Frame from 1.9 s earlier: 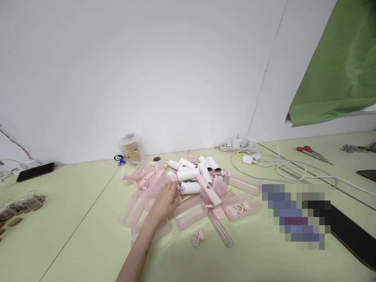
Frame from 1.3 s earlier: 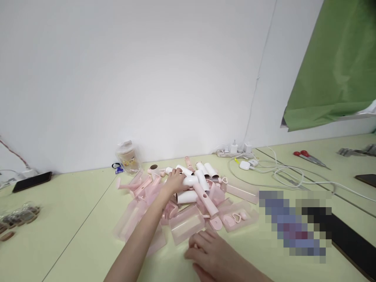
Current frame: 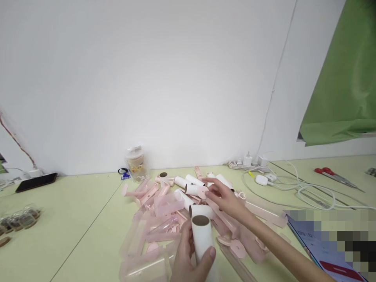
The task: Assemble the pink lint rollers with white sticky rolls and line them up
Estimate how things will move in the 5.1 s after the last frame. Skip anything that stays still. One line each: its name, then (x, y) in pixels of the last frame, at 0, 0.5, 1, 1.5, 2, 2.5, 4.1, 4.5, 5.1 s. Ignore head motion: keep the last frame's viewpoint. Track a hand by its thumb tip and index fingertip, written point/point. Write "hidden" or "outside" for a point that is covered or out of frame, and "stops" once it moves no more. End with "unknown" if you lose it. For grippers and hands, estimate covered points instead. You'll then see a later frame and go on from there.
white sticky roll: (203, 239) (222, 264) (189, 236) (152, 225) (151, 229) (158, 229) (177, 221) (187, 213) (197, 223)
pink round end cap: (203, 192) (226, 245) (169, 214) hidden hidden hidden hidden hidden (176, 221)
pink round end cap: hidden hidden hidden hidden hidden hidden hidden (214, 200) (217, 226)
left hand: (210, 245)/(195, 218) (230, 281)/(220, 229) (186, 226)/(172, 210) (140, 216)/(148, 202) (140, 218)/(150, 203) (147, 219)/(155, 205) (167, 213)/(164, 214) (180, 207)/(175, 212) (188, 216)/(183, 223)
right hand: (207, 191)/(200, 187) (218, 229)/(214, 231) (206, 197)/(201, 199) (184, 227)/(181, 224) (211, 200)/(208, 201) (221, 195)/(220, 197) unknown

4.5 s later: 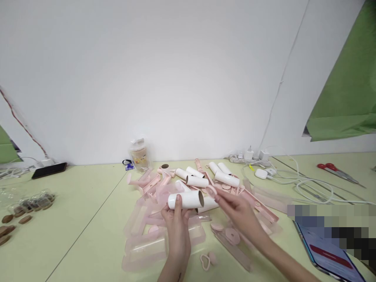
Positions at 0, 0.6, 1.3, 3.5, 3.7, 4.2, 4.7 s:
white sticky roll: (186, 201) (194, 210) (207, 203) (271, 192) (262, 192) (235, 215) (226, 222)
pink round end cap: hidden (176, 207) (188, 207) hidden hidden (244, 193) (229, 197)
pink round end cap: (211, 190) (213, 212) (225, 198) (278, 196) (262, 199) (226, 235) (223, 247)
pink roller frame: hidden hidden hidden (217, 170) (208, 182) (208, 220) (210, 222)
left hand: (179, 195)/(175, 200) (186, 203)/(182, 209) (199, 214)/(188, 209) (221, 172)/(220, 174) (209, 177)/(212, 182) (209, 210)/(206, 206) (208, 214)/(217, 220)
right hand: (215, 195)/(208, 187) (213, 222)/(215, 218) (219, 214)/(224, 195) (278, 193)/(267, 184) (268, 189)/(261, 182) (233, 219)/(243, 192) (223, 224)/(229, 195)

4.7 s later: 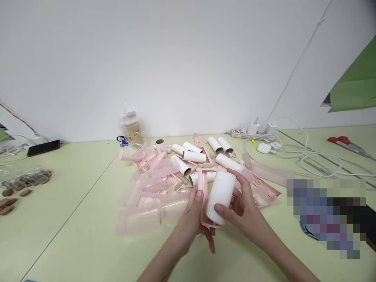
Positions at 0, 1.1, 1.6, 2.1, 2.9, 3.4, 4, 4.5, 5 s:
white sticky roll: (220, 197) (219, 212) (212, 208) (225, 226) (221, 239) (220, 243) (216, 230) (201, 215) (251, 176)
pink round end cap: (226, 172) (227, 187) (223, 180) (231, 207) (230, 226) (230, 229) (227, 218) (204, 184) hidden
pink round end cap: (214, 221) hidden (204, 235) hidden hidden hidden hidden hidden hidden
pink roller frame: (203, 197) (208, 194) (227, 229) (244, 225) (237, 235) (239, 241) (231, 228) (217, 218) (265, 188)
translucent pink roller cover: (173, 210) (173, 210) (173, 210) (173, 210) (173, 210) (173, 210) (173, 210) (173, 210) (183, 208)
left hand: (202, 190)/(211, 194) (205, 195)/(209, 191) (220, 223)/(232, 226) (240, 260)/(238, 223) (216, 270)/(224, 230) (215, 273)/(223, 232) (214, 251)/(227, 218) (223, 219)/(210, 196) (183, 218)/(182, 192)
right hand: (216, 201)/(227, 170) (214, 213)/(226, 189) (230, 195)/(216, 179) (246, 224)/(225, 203) (251, 251)/(230, 244) (252, 254)/(227, 252) (237, 238)/(218, 213) (226, 196)/(205, 180) (259, 167)/(238, 167)

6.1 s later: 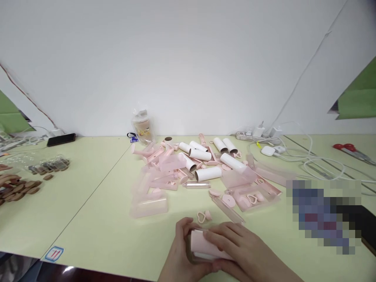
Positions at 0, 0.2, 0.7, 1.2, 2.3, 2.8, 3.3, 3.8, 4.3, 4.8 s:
white sticky roll: (209, 252) (205, 253) (218, 256) (211, 218) (202, 218) (213, 226) (218, 226) (223, 226) (228, 231) hidden
pink roller frame: (209, 241) (208, 242) (219, 244) (211, 208) (201, 208) (216, 216) (221, 218) (227, 219) (230, 222) (198, 218)
translucent pink roller cover: (200, 255) (200, 255) (219, 261) (211, 222) (207, 222) (218, 228) (221, 228) (224, 228) (228, 234) hidden
clear pink handle tube: (227, 210) (227, 210) (219, 202) (238, 192) (214, 202) (205, 201) (210, 200) (214, 198) (221, 202) (223, 209)
pink heart loop cap: (204, 216) (204, 216) (204, 216) hidden hidden hidden (204, 196) (225, 171) (225, 187) (229, 195)
left hand: (216, 265)/(190, 221) (214, 265)/(191, 219) (207, 263)/(203, 229) (208, 225)/(197, 195) (210, 219)/(200, 190) (221, 202)/(211, 207) unknown
right hand: (214, 261)/(203, 239) (216, 259)/(201, 239) (224, 204)/(228, 204) (234, 196)/(232, 191) (209, 208)/(203, 190) (226, 179)/(223, 183) (204, 187)/(202, 188) (220, 174)/(217, 174) (225, 188)/(216, 189) (224, 197)/(219, 196)

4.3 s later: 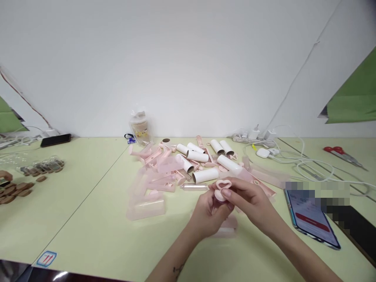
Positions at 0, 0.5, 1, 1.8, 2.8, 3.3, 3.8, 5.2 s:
white sticky roll: (225, 232) hidden hidden (217, 249) (209, 201) (181, 142) stops
pink roller frame: (227, 223) (195, 219) (198, 220) (228, 238) (211, 189) (181, 135) stops
translucent pink roller cover: (225, 234) hidden hidden (218, 254) (208, 204) (181, 143) (182, 140) (182, 140)
clear pink handle tube: (218, 203) (219, 210) (217, 206) (213, 200) (214, 167) (181, 127) stops
pink heart loop cap: (222, 189) (225, 196) (228, 198) (212, 179) (217, 151) (181, 117) stops
white sticky roll: (206, 175) (206, 175) (206, 175) (206, 175) (206, 175) (206, 175) (206, 175) (217, 207)
pink round end cap: (208, 194) (208, 194) (208, 194) (208, 194) (208, 194) (208, 194) (208, 194) (216, 198)
left hand: (237, 201)/(228, 205) (242, 208)/(231, 219) (238, 196)/(229, 208) (195, 164)/(214, 198) (176, 178)/(181, 177) unknown
right hand: (222, 189)/(213, 190) (221, 198)/(216, 198) (223, 205)/(216, 200) (228, 172)/(207, 177) (209, 180)/(213, 183) (178, 130)/(179, 129) (185, 135)/(185, 131) (217, 205)/(217, 197)

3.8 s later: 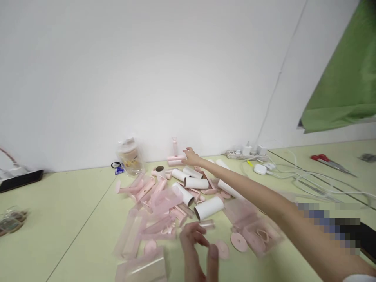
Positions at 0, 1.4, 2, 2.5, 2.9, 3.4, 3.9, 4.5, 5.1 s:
white sticky roll: (209, 208) (239, 262) (236, 267) (210, 241) (209, 239) (208, 237) (216, 236) (260, 217) (280, 206)
pink round end cap: (222, 249) (236, 254) (237, 255) (191, 221) (191, 222) (186, 233) (194, 240) hidden hidden
pink round end cap: (239, 242) hidden hidden (238, 243) (235, 235) (228, 240) (236, 229) (259, 226) (272, 218)
left hand: (207, 241)/(205, 232) (239, 274)/(221, 236) (238, 276)/(233, 241) (203, 228)/(196, 223) (199, 225)/(198, 221) (201, 229)/(190, 218) (205, 242)/(190, 225) (219, 227)/(216, 216) (221, 187)/(216, 181)
right hand: (181, 160)/(181, 155) (238, 263)/(236, 252) (248, 262)/(237, 256) (241, 249)/(234, 240) (239, 250)/(230, 228) (234, 254)/(225, 227) (230, 251)/(228, 215) (264, 211)/(252, 203) (288, 201)/(269, 185)

